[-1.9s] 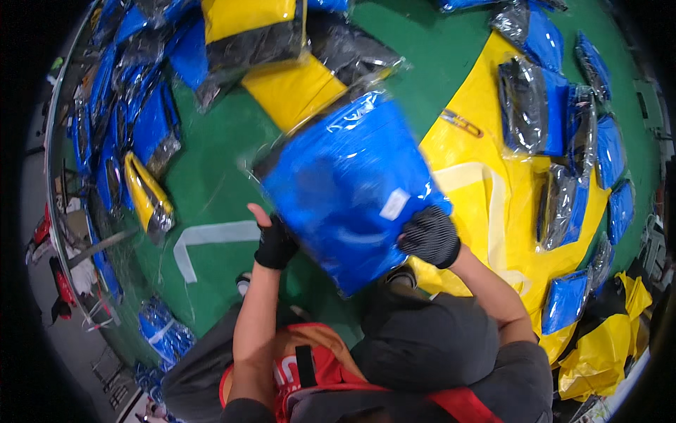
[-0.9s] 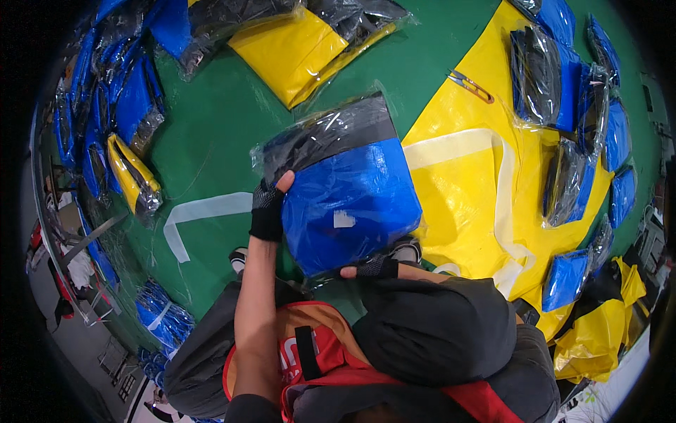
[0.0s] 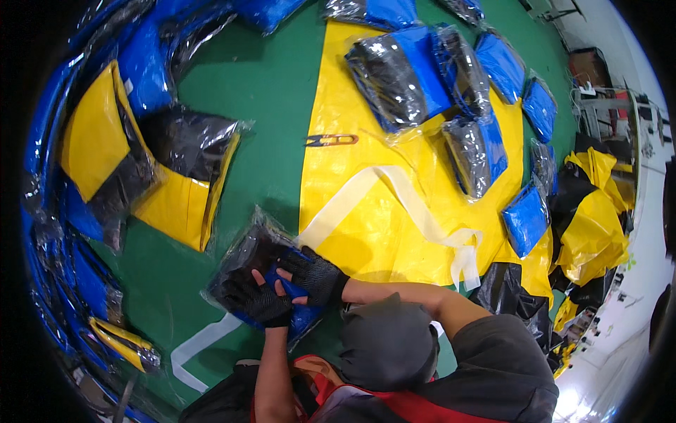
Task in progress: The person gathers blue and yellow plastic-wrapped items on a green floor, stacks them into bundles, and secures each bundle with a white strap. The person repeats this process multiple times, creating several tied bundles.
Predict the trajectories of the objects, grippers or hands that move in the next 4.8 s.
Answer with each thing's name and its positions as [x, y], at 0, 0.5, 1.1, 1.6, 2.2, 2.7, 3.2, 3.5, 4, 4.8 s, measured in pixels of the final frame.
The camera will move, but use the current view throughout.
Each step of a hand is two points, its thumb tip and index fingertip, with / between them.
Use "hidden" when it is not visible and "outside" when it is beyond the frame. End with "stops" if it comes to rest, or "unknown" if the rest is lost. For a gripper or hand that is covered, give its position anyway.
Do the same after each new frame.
blue and black wrapped package: [399, 78] [382, 68] [261, 295] [254, 272] [286, 272] [294, 275] stops
blue and black wrapped package: [463, 70] [463, 70] [463, 70] [463, 70] [463, 70] [468, 53] [435, 62] [428, 43] [464, 108] [367, 146]
blue and black wrapped package: [474, 153] [474, 153] [474, 153] [474, 153] [474, 153] [474, 153] [458, 147] [464, 130] [456, 129] [456, 129]
left hand: [276, 283]/[250, 268] [269, 292]/[245, 269] [257, 328]/[245, 302] [244, 311]/[210, 308] [229, 272]/[226, 258] [262, 138]/[238, 93] [413, 25]/[395, 28] [409, 8]/[404, 2] [402, 39]/[383, 44] [307, 115]/[294, 118]
right hand: [297, 299]/[279, 270] [420, 81]/[400, 85] [323, 255]/[323, 245] [301, 258]/[305, 244] [326, 212]/[334, 203] [460, 86]/[474, 73] [481, 96]/[462, 97] [504, 104]/[465, 88] [483, 109]/[468, 108] [476, 95]/[460, 84]

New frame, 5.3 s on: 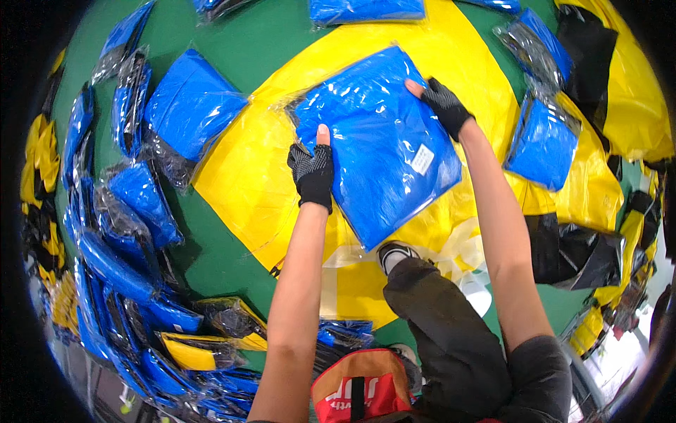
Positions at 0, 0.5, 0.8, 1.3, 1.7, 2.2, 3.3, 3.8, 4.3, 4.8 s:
blue and black wrapped package: [378, 143] [286, 249] [277, 357] [333, 343] [328, 343] [339, 339] stops
blue and black wrapped package: [543, 141] [543, 141] [543, 141] [543, 141] [543, 141] [540, 147] [493, 154] [493, 154] hidden hidden
blue and black wrapped package: [536, 48] [536, 48] [536, 48] [536, 48] [536, 48] [536, 48] [515, 59] [502, 228] [454, 190] [261, 319]
left hand: [327, 130]/[311, 132] [233, 278]/[233, 243] [287, 393]/[287, 382] [347, 370]/[346, 363] [340, 322]/[328, 316] [262, 175]/[254, 158] [313, 208]/[296, 200] [392, 189]/[422, 163] [430, 185]/[409, 164] [203, 331]/[207, 304]
right hand: [411, 88]/[425, 84] [312, 148]/[306, 141] [271, 377]/[259, 331] [325, 362]/[318, 328] [334, 333]/[336, 310] [555, 166]/[565, 181] [532, 80]/[520, 74] [519, 226]/[517, 217] [491, 198]/[482, 192] [314, 245]/[297, 221]

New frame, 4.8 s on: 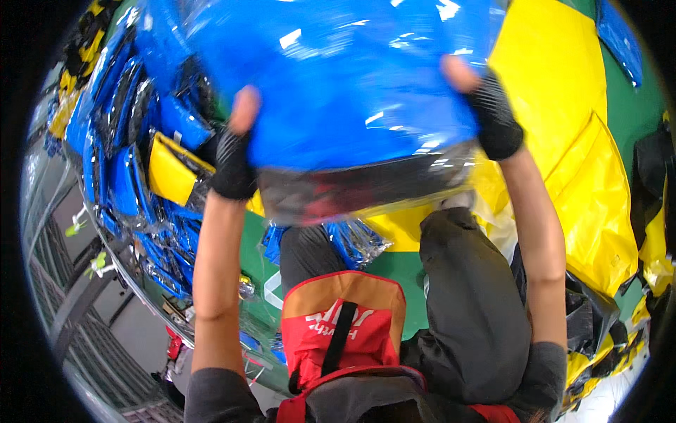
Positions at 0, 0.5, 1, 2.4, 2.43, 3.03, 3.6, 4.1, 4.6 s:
blue and black wrapped package: [354, 100] [261, 272] [317, 277] [337, 219] [337, 219] [337, 219] [337, 219] [337, 219] hidden
blue and black wrapped package: [444, 11] [444, 11] [444, 11] [490, 46] [492, 46] [460, 79] [461, 58] [475, 92] [220, 215]
blue and black wrapped package: hidden hidden hidden outside outside [470, 33] [550, 100] hidden hidden
left hand: [236, 102]/[257, 89] [250, 322]/[263, 306] [332, 306]/[334, 303] [369, 39]/[379, 40] [386, 64]/[395, 64] [417, 35]/[399, 37] [397, 28]/[380, 23] [462, 38]/[448, 47] [201, 300]/[214, 288]
right hand: [458, 76]/[441, 56] [259, 282]/[276, 238] [312, 274]/[322, 242] [508, 92]/[500, 85] [516, 106]/[508, 97] [479, 121]/[488, 117] [493, 124]/[515, 106] [504, 122]/[492, 121] [242, 252]/[244, 183]

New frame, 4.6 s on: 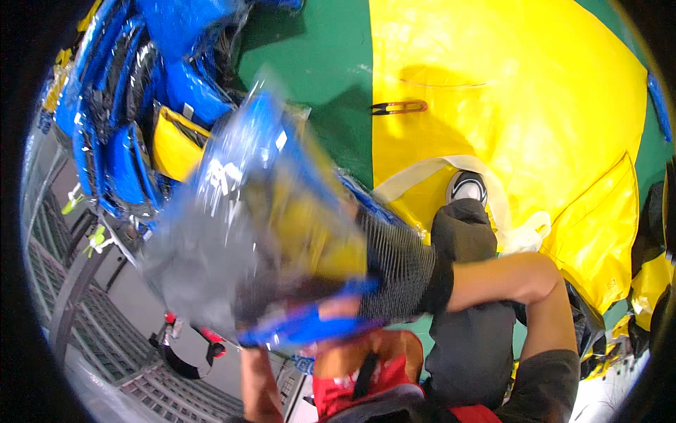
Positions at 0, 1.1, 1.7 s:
blue and black wrapped package: [264, 222] [290, 235] [285, 227]
left hand: [227, 297]/[239, 281] [331, 248]/[302, 217] [338, 218]/[319, 193]
right hand: [337, 304]/[328, 213] [372, 258]/[387, 216] [367, 208]/[382, 174]

